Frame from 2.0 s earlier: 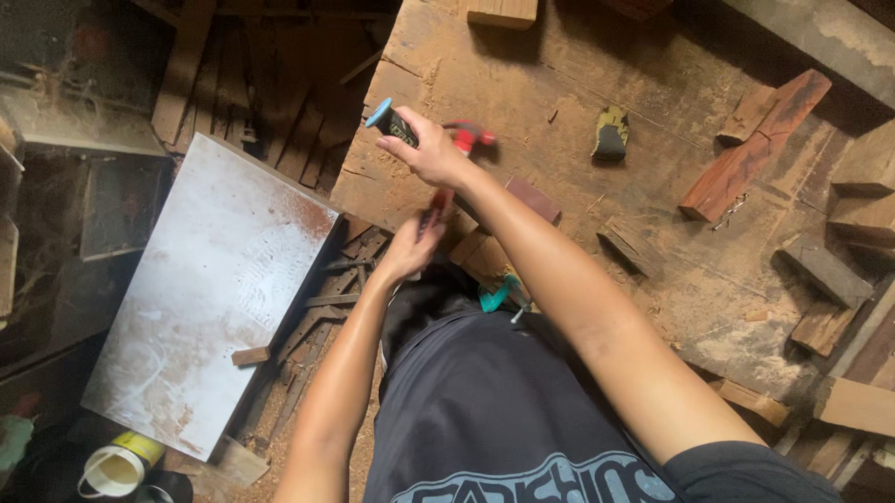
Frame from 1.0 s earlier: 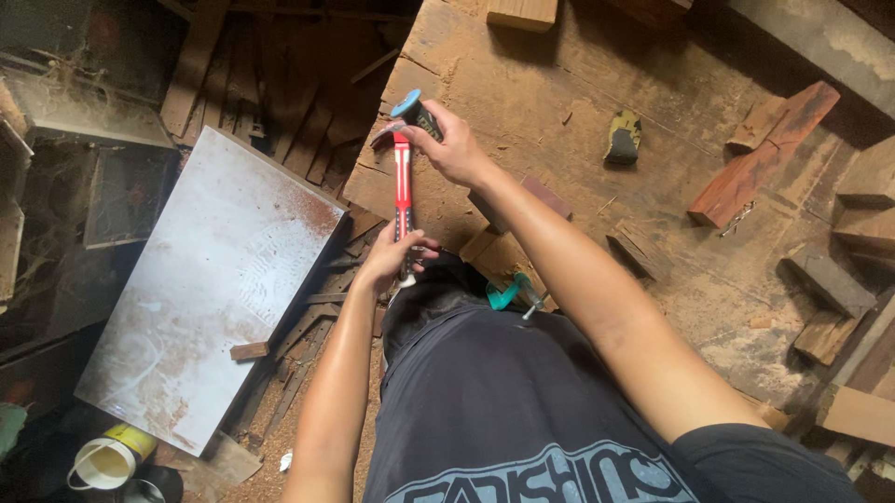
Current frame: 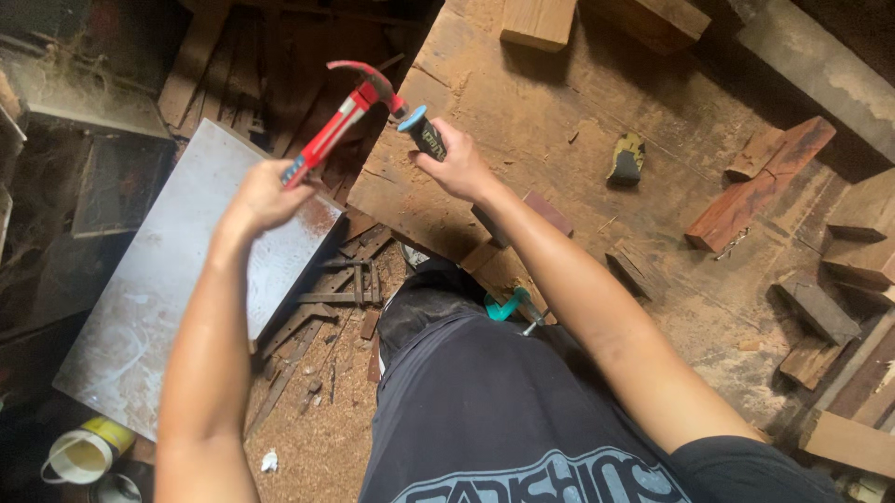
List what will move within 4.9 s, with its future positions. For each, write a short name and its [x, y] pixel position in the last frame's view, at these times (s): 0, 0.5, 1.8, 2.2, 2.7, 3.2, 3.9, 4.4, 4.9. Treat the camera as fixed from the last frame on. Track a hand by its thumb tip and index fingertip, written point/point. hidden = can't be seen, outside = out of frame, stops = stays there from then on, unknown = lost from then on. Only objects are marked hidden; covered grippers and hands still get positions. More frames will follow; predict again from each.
red claw hammer: [331, 131] [323, 128] [331, 115] [332, 107] [329, 121] [306, 108] [332, 131] [309, 114] [330, 140]
left hand: [319, 189]/[315, 193] [302, 182]/[286, 192] [302, 157]/[297, 162] [311, 154]/[303, 160] [301, 168]/[296, 171] [308, 160]/[298, 163] [309, 187]/[294, 195] [307, 181]/[289, 188] [309, 197]/[290, 201]

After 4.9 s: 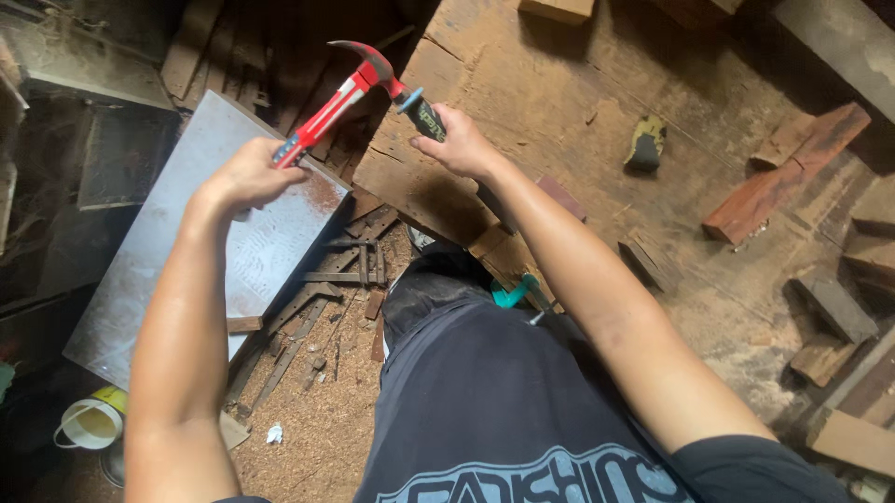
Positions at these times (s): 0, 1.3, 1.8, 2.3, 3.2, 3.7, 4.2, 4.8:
red claw hammer: [326, 116] [301, 82] [314, 99] [299, 76] [306, 89] [300, 83] [330, 102] [339, 106]
chisel with black handle and blue cap: [429, 123] [435, 115] [435, 126] [430, 121] [440, 105] [441, 119] stops
left hand: [305, 175]/[285, 180] [293, 152]/[271, 160] [308, 164]/[287, 171] [299, 147]/[281, 152] [304, 164]/[284, 170] [314, 152]/[297, 162] [308, 161]/[290, 167] [323, 161]/[308, 168]
right hand: [414, 144]/[428, 129] [419, 136]/[429, 119] [417, 144]/[430, 130] [417, 141]/[429, 125] [422, 126]/[436, 117] [424, 139]/[436, 121] stops

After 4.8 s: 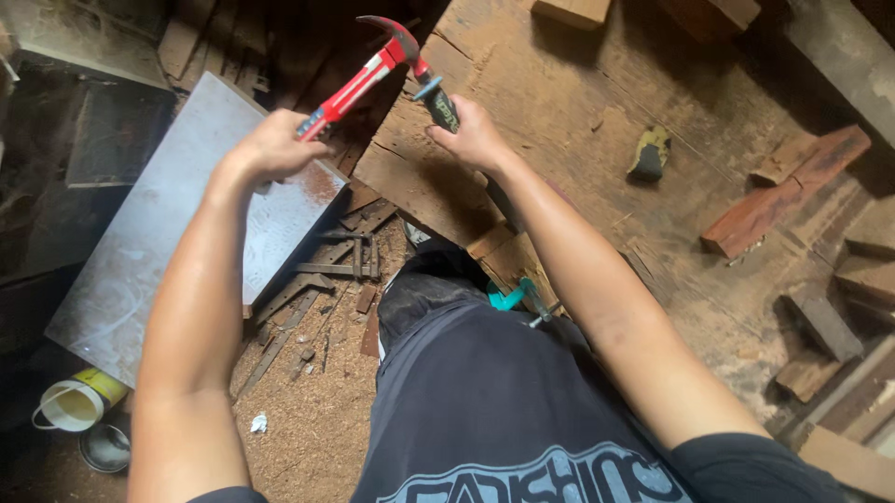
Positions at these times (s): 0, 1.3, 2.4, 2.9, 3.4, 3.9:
red claw hammer: [347, 95] [348, 88] [378, 106] [408, 160] [304, 62] [334, 77]
left hand: [327, 150]/[312, 156] [319, 150]/[305, 156] [372, 158]/[358, 150] [405, 194]/[396, 191] [320, 101]/[315, 112] [304, 107]/[308, 104]

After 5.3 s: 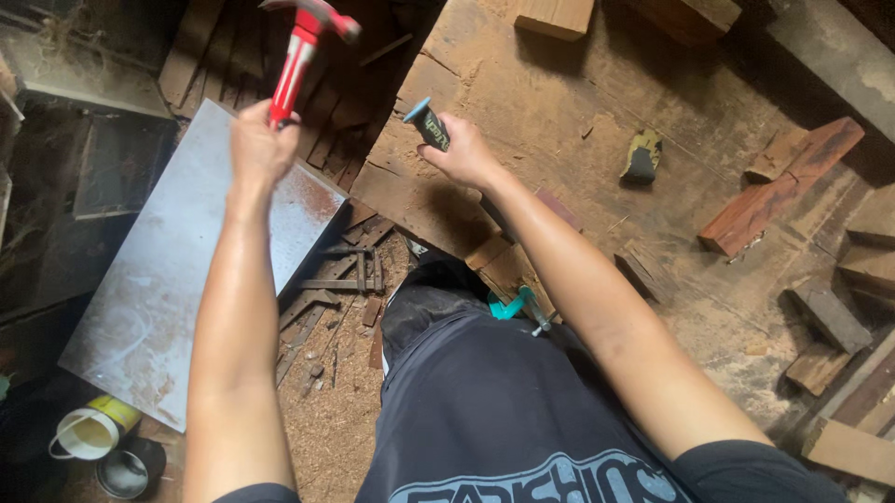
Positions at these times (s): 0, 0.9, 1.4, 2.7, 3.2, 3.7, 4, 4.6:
red claw hammer: [291, 75] [299, 79] [328, 92] [279, 66] [330, 106] [299, 74] [315, 75] [318, 93]

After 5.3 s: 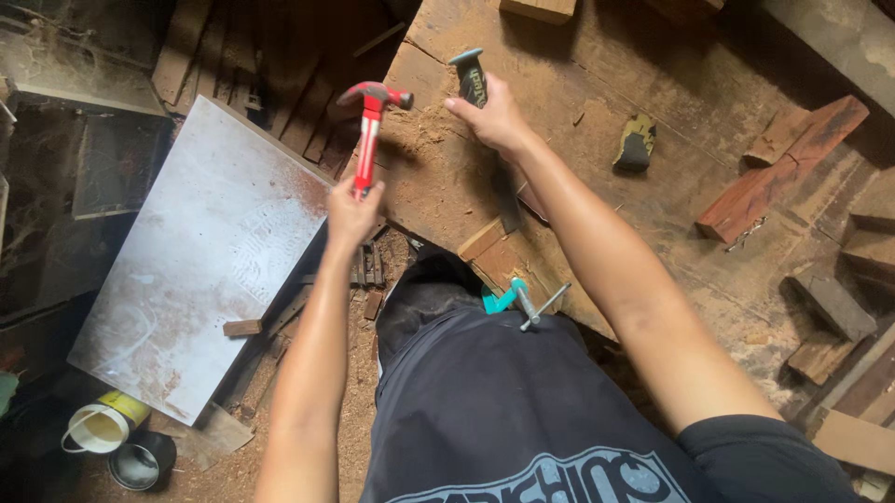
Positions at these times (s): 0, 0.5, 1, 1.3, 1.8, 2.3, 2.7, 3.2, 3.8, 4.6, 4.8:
red claw hammer: [368, 147] [404, 168] [407, 164] stops
chisel with black handle and blue cap: [474, 88] [496, 75] [481, 82] [471, 89] [468, 89] [455, 98] [459, 92] [444, 104] [440, 105] [437, 112] [436, 112]
left hand: [379, 187]/[373, 185] [412, 200]/[401, 198] [418, 196]/[402, 191] [421, 197]/[405, 193] [422, 197]/[405, 192] [424, 198]/[407, 193] [424, 199]/[407, 195] [420, 198]/[406, 194] [420, 196]/[405, 193] [428, 198]/[415, 200] [427, 198]/[416, 199]
right hand: [450, 103]/[467, 97] [466, 79]/[487, 80] [454, 92]/[474, 90] [446, 101]/[464, 98] [443, 104]/[459, 100] [430, 112]/[451, 107] [437, 106]/[455, 98] [419, 119]/[436, 112] [414, 122]/[429, 108] [417, 131]/[429, 113] [416, 132]/[427, 114]

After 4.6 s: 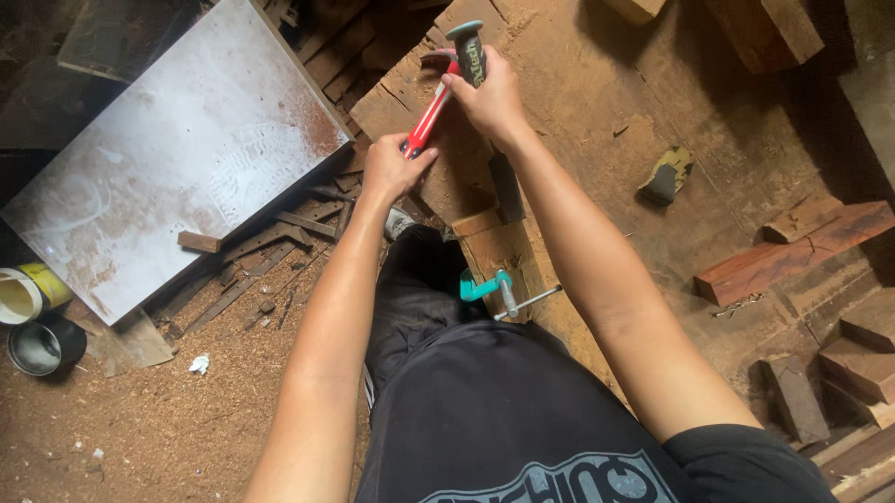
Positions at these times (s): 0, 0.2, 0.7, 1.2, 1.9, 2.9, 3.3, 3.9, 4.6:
red claw hammer: [431, 113] [431, 111] [430, 116] [408, 88] outside outside outside outside outside
chisel with black handle and blue cap: [473, 66] [472, 65] [469, 65] [472, 53] [457, 48] stops
left hand: [435, 153]/[420, 152] [433, 153]/[421, 150] [435, 152]/[425, 146] [401, 129]/[392, 121] [331, 19]/[336, 18] [315, 16]/[320, 14] [321, 3]/[325, 1] [314, 24]/[322, 24] [310, 7]/[318, 7]
right hand: [446, 77]/[464, 64] [445, 78]/[462, 65] [446, 82]/[461, 63] [446, 68]/[464, 55] [432, 64]/[455, 48] [428, 66]/[451, 50] [427, 72]/[449, 57] [433, 60]/[455, 53] [434, 58]/[455, 56]

